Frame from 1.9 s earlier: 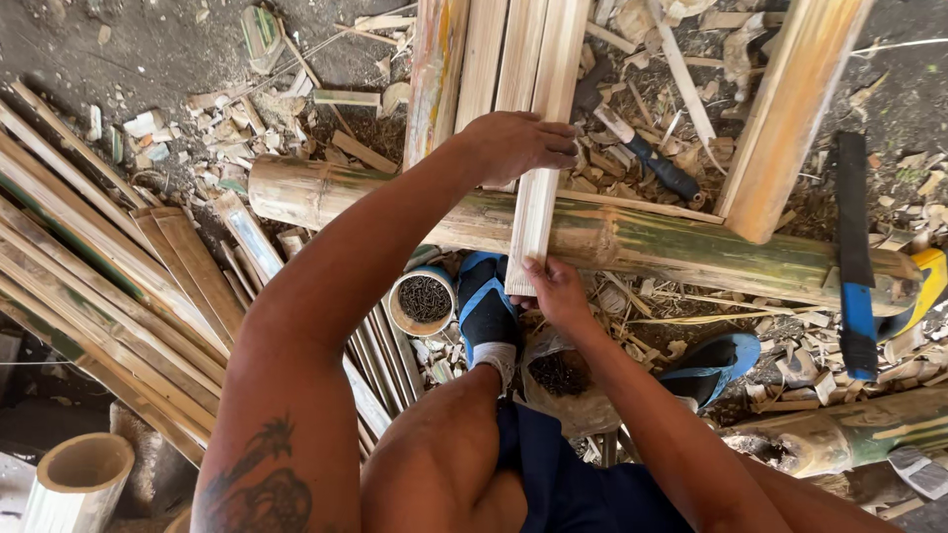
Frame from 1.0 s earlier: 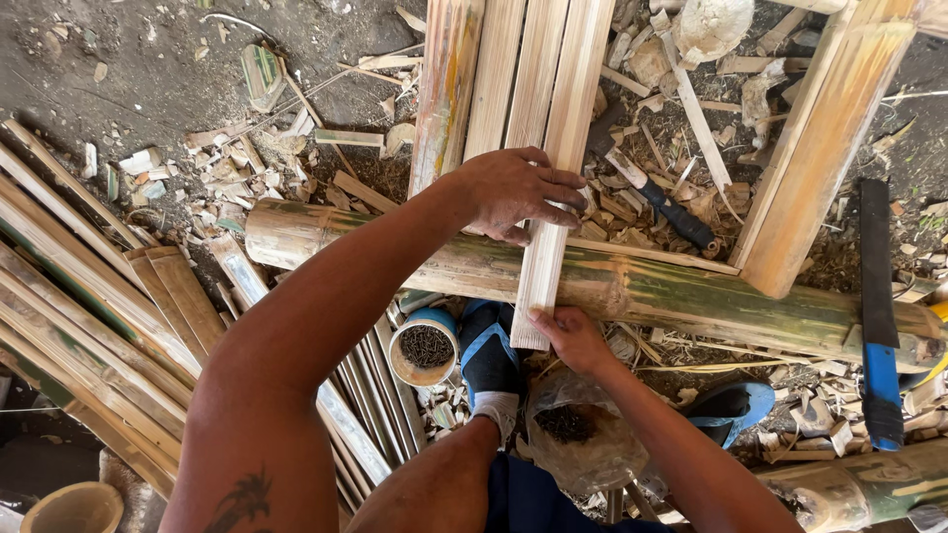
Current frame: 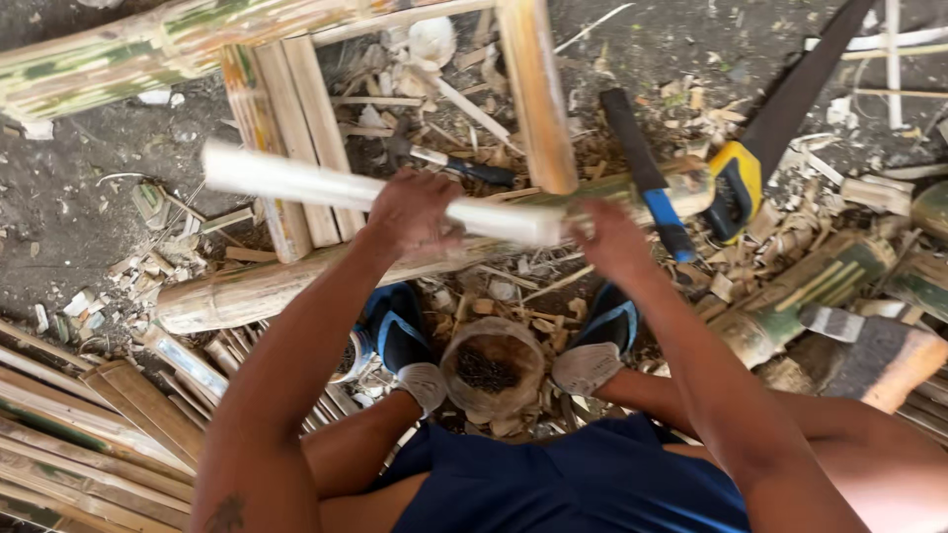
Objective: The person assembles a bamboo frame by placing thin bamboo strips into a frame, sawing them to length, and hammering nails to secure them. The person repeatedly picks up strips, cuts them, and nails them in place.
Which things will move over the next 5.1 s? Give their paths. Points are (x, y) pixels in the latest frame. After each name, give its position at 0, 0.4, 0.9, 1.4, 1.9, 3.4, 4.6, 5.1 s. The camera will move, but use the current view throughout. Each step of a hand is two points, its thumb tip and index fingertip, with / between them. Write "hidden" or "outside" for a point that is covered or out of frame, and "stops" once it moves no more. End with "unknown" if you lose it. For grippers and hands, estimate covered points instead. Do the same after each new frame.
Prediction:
pale bamboo strip: (382, 194) (535, 241) (583, 236) (600, 232) (699, 181) (600, 252) (374, 140) (379, 139)
machete with blue handle: (646, 175) (688, 160) (643, 199) (650, 207) (719, 145) (684, 191) (686, 177) (686, 177)
left hand: (464, 234)/(452, 199) (605, 223)/(567, 192) (648, 228)/(608, 192) (556, 280)/(545, 238) (623, 286)/(618, 258) (593, 284)/(577, 243) (357, 378)/(357, 382) (358, 379)/(352, 370)
right hand: (573, 230)/(576, 208) (676, 250)/(691, 220) (665, 263)/(679, 239) (662, 257)/(675, 248) (707, 227)/(726, 219) (702, 216)/(695, 226) (389, 212)/(398, 201) (393, 209)/(406, 204)

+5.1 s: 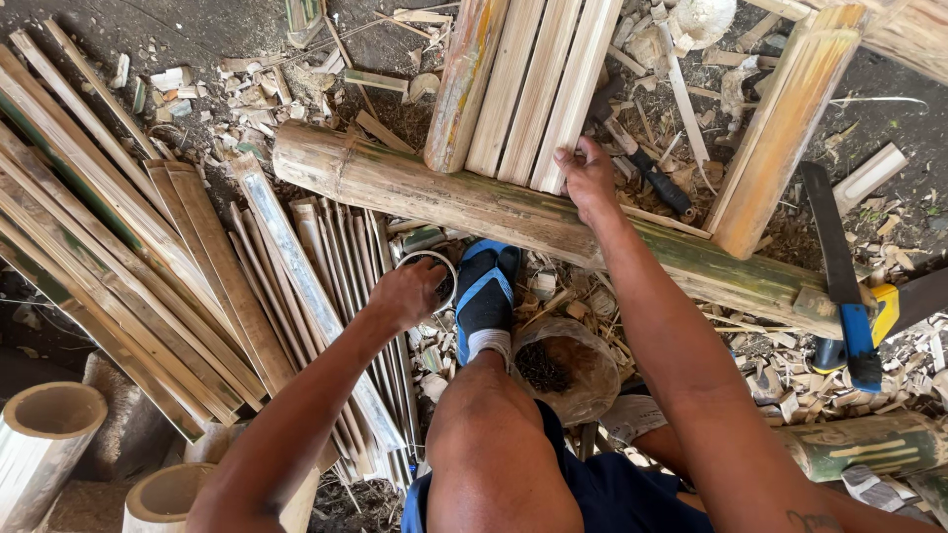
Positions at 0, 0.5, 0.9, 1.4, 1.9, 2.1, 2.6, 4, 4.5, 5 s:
claw hammer with black grip: (640, 157) (640, 157) (640, 157) (640, 157) (640, 147) (659, 154) (591, 239) (593, 219) (595, 226) (607, 198)
left hand: (436, 297)/(433, 285) (463, 211)/(458, 206) (528, 146)/(536, 145) (546, 163)/(560, 153) (540, 176)/(543, 176) (539, 179)/(541, 176) (541, 182)/(544, 175) (540, 163)/(569, 145) (440, 287)/(442, 286) (434, 277)/(441, 270)
right hand: (553, 152)/(561, 153) (551, 151)/(561, 141) (553, 148)/(558, 142) (557, 151)/(558, 137) (651, 170)/(661, 146) (650, 188)/(664, 183) (592, 263)/(601, 250) (588, 246)/(597, 241) (589, 252)/(602, 251) (601, 223)/(604, 233)

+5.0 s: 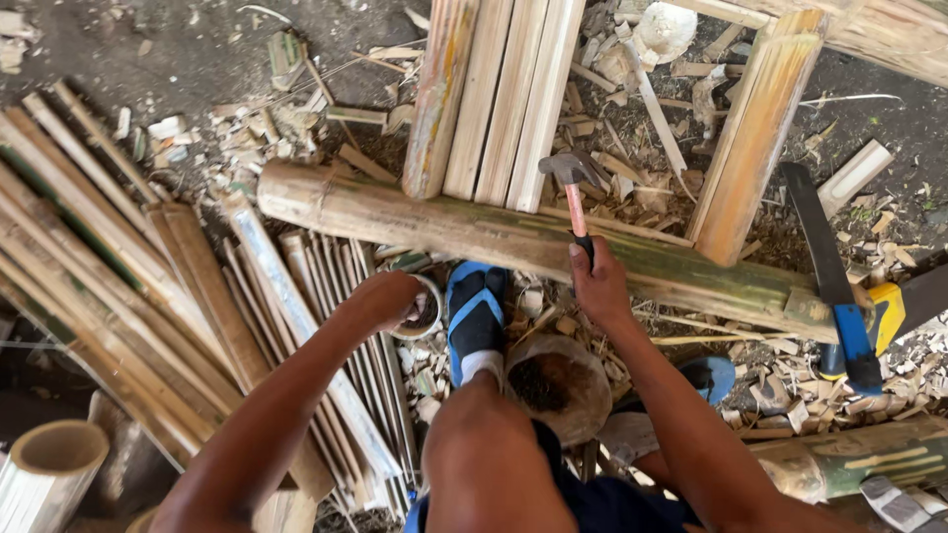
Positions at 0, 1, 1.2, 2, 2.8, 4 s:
pale bamboo strip: (548, 86) (550, 108) (552, 97) (552, 105) (554, 100) (544, 73)
claw hammer with black grip: (579, 222) (615, 43) (649, 46) (687, 86) (621, 42) (647, 181)
left hand: (415, 307)/(421, 300) outside (579, 66)/outside (568, 101)/(544, 36) (562, 99)/(546, 38) (423, 262)/(421, 243)
right hand: (573, 248)/(578, 257) (615, 49)/(620, 52) (641, 47)/(646, 43) (637, 40)/(644, 28) (614, 45)/(613, 50) (623, 235)/(625, 208)

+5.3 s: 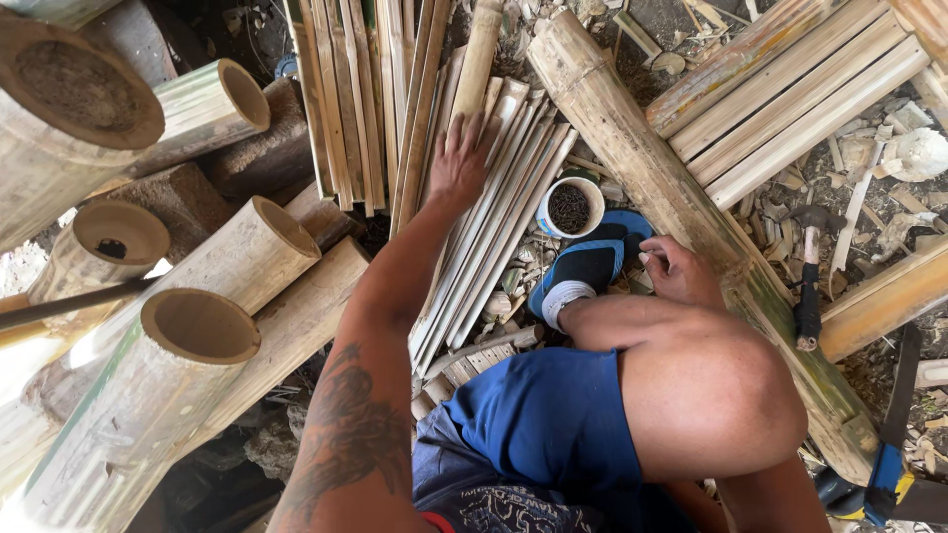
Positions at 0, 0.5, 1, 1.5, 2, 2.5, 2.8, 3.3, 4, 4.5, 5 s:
pale bamboo strip: hidden (482, 212) (554, 233) (774, 226) (869, 183) (866, 181) (868, 176) (880, 178) (883, 188) outside (861, 380)
flat tan bamboo strip: hidden hidden (565, 137) (646, 139) stops
wide bamboo slat with a whitish inner face: (456, 141) (495, 42) stops
machete with blue handle: (896, 422) (896, 422) (896, 422) (896, 422) (896, 422) (896, 422) (896, 422) (896, 422) (896, 422) (896, 422) outside
left hand: (479, 163)/(495, 122) (525, 165)/(553, 134) (651, 186)/(683, 135) (744, 202)/(762, 188) (867, 165)/(885, 206) (873, 152)/(896, 190) (866, 155)/(900, 191) (806, 202)/(852, 228) (806, 213)/(854, 234) (909, 305)/outside (926, 448)/(918, 402)
right hand: (644, 258)/(645, 243) (620, 234)/(621, 221) (652, 189)/(658, 169) outside/(870, 303) (750, 258)/(732, 258) (758, 249)/(728, 253) (756, 247)/(723, 253) (755, 247)/(726, 256) (758, 258)/(729, 260) (918, 418)/(914, 412) (906, 500)/(946, 523)

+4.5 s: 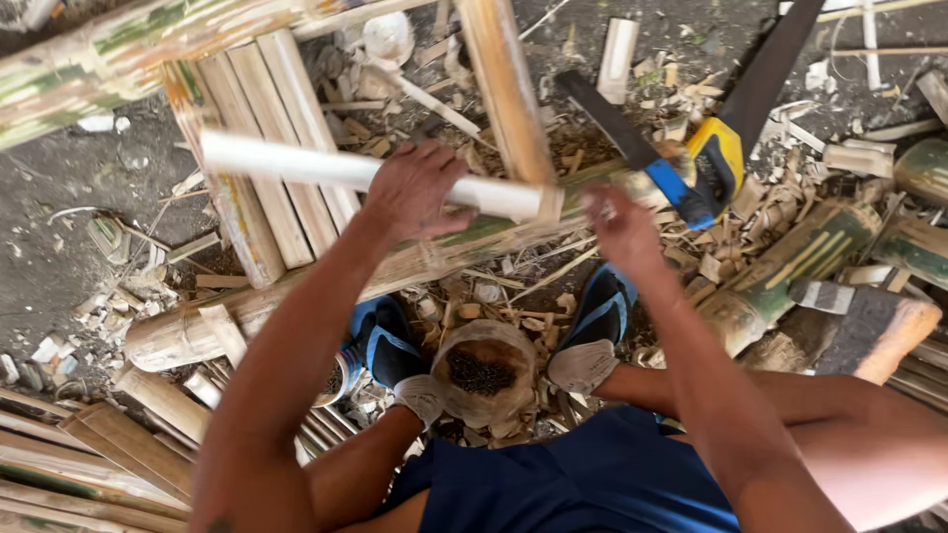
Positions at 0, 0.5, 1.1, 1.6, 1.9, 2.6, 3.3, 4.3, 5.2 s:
pale bamboo strip: (378, 175) (557, 228) (578, 221) (628, 209) (641, 196) (612, 236) (575, 234) (352, 149) (356, 154)
machete with blue handle: (640, 151) (703, 138) (628, 172) (657, 156) (661, 148) (653, 185) (657, 145) (609, 176) (609, 176)
left hand: (469, 216)/(454, 174) (626, 198)/(588, 176) (647, 199)/(608, 168) (585, 267)/(577, 258) (611, 270)/(599, 251) (604, 280)/(602, 276) (568, 254)/(552, 221) (343, 390)/(344, 392) (329, 350)/(330, 345)
right hand: (592, 208)/(589, 201) (675, 229)/(704, 198) (661, 242)/(676, 217) (675, 224)/(684, 210) (678, 208)/(697, 187) (658, 219)/(676, 203) (677, 178)/(677, 181) (394, 216)/(398, 213) (388, 213)/(391, 202)

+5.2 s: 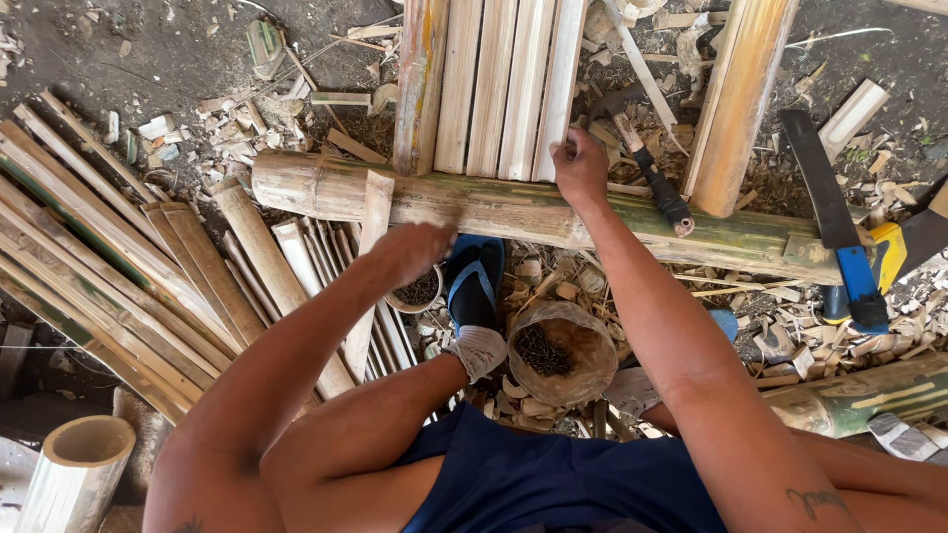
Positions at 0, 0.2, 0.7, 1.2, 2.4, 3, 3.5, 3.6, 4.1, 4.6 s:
pale bamboo strip: (561, 74) (562, 73) (556, 70) (559, 65) (557, 60) (555, 56) (551, 58) (565, 51) stops
claw hammer with black grip: (644, 160) (644, 160) (648, 152) (587, 226) (585, 225) (587, 234) (585, 221) (579, 221) (541, 238) (613, 151)
left hand: (442, 245)/(440, 241) (474, 194)/(484, 188) (541, 171)/(544, 169) (539, 178)/(540, 175) (533, 153)/(553, 138) (523, 147)/(550, 133) (506, 159)/(548, 134) (494, 181)/(521, 156) (427, 279)/(429, 279) (470, 186)/(470, 187)
right hand: (553, 147)/(559, 138) (561, 140)/(571, 130) (651, 189)/(663, 183) (592, 259)/(604, 253) (591, 261)/(600, 258) (585, 260)/(596, 250) (590, 255)/(601, 249) (587, 253)/(599, 247) (548, 275)/(563, 274) (611, 183)/(620, 195)

